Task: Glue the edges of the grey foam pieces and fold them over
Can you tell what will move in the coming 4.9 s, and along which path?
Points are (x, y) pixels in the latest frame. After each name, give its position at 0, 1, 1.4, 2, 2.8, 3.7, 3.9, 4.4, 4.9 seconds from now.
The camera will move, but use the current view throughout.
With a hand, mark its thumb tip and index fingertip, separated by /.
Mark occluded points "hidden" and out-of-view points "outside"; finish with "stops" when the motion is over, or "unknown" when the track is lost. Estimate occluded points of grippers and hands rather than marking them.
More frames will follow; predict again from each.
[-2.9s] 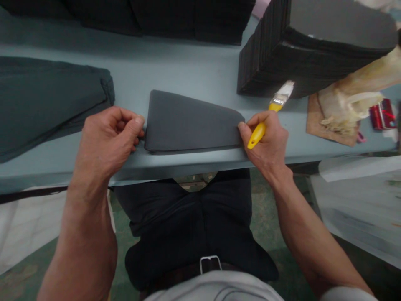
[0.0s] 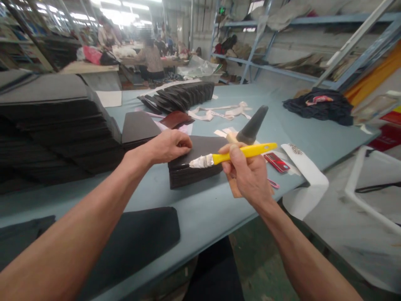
yellow-handled glue brush: (231, 156) (192, 147) (217, 141) (243, 132) (244, 132) (252, 126) (227, 133) (210, 138) (187, 145)
left hand: (187, 150)/(190, 153) (178, 146)/(185, 147) (178, 147)/(190, 151) (185, 145)/(189, 150) (184, 146)/(190, 150) (184, 147)/(191, 150) (182, 148)/(192, 150) (182, 148)/(192, 150) (186, 144)/(187, 150)
right hand: (231, 142)/(218, 154) (181, 143)/(186, 152) (203, 137)/(210, 147) (233, 128)/(240, 140) (231, 128)/(239, 138) (237, 122)/(244, 134) (211, 128)/(218, 139) (193, 134)/(204, 144) (169, 141)/(179, 149)

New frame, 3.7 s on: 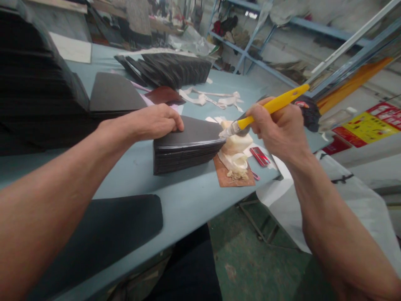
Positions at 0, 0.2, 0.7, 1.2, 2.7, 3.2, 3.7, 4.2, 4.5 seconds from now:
yellow-handled glue brush: (260, 113) (236, 115) (215, 118) (185, 123) (204, 81) (171, 80) (175, 79) (173, 84) (180, 89)
right hand: (246, 105)/(246, 122) (222, 103)/(221, 122) (197, 107)/(204, 126) (162, 112)/(173, 128) (196, 56)/(195, 91) (161, 67)/(170, 91) (164, 68)/(175, 93) (163, 74)/(174, 97) (169, 79)/(178, 99)

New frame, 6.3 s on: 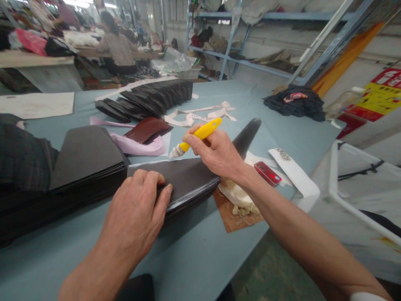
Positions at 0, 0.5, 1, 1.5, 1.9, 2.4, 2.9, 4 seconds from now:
yellow-handled glue brush: (194, 140) (210, 144) (221, 146) (215, 139) (224, 137) (224, 138) (225, 140) (282, 183)
left hand: (169, 185)/(165, 190) (169, 186)/(164, 189) (170, 186)/(163, 189) (170, 186)/(163, 189) (169, 186)/(163, 189) (169, 186)/(164, 188) (169, 185)/(165, 188) (174, 212)/(164, 188)
right hand: (182, 134)/(185, 145) (200, 141)/(200, 148) (212, 143)/(212, 151) (202, 133)/(207, 147) (209, 133)/(218, 149) (207, 137)/(215, 149) (211, 135)/(219, 149) (272, 170)/(256, 178)

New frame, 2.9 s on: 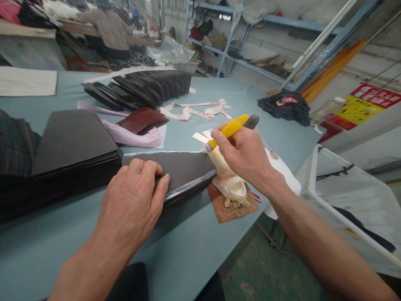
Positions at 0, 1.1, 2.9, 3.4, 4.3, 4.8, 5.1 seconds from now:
yellow-handled glue brush: (224, 134) (277, 174) (260, 247) (263, 259) hidden hidden hidden
grey tapered foam piece: (174, 171) (174, 171) hidden (171, 161) hidden outside hidden
left hand: (166, 175)/(161, 179) (170, 202)/(159, 179) unknown
right hand: (211, 127)/(218, 143) (271, 161)/(253, 170) (285, 242)/(252, 232) (283, 257)/(256, 244) unknown

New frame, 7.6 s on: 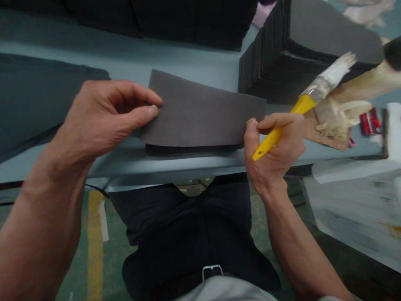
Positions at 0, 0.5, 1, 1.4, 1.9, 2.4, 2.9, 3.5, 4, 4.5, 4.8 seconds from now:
yellow-handled glue brush: (300, 109) (347, 138) (323, 125) (298, 114) (287, 113) (286, 114) (282, 116) (279, 116) stops
grey tapered foam piece: (200, 113) (208, 110) (210, 113) (206, 112) (206, 109) (206, 112) (202, 121) stops
right hand: (254, 121)/(261, 128) (274, 133)/(279, 139) (277, 119)/(286, 130) (259, 114)/(266, 121) (251, 113)/(258, 121) (250, 115)/(257, 123) (244, 119)/(253, 125) (243, 120)/(251, 127) stops

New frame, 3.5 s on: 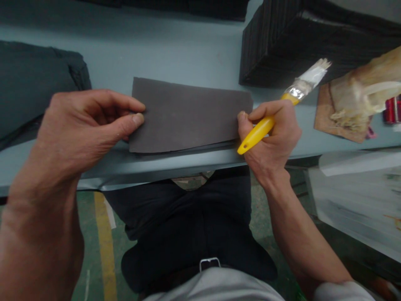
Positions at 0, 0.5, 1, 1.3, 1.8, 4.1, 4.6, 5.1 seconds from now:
yellow-handled glue brush: (282, 107) (280, 108) (281, 109) (280, 109) (280, 110) (275, 112) stops
right hand: (239, 113)/(249, 121) (238, 114)/(248, 121) (236, 114)/(247, 122) (238, 115)/(247, 121) (238, 116)/(247, 123) (241, 121)/(244, 126) (241, 123)/(243, 129) (240, 125)/(242, 130)

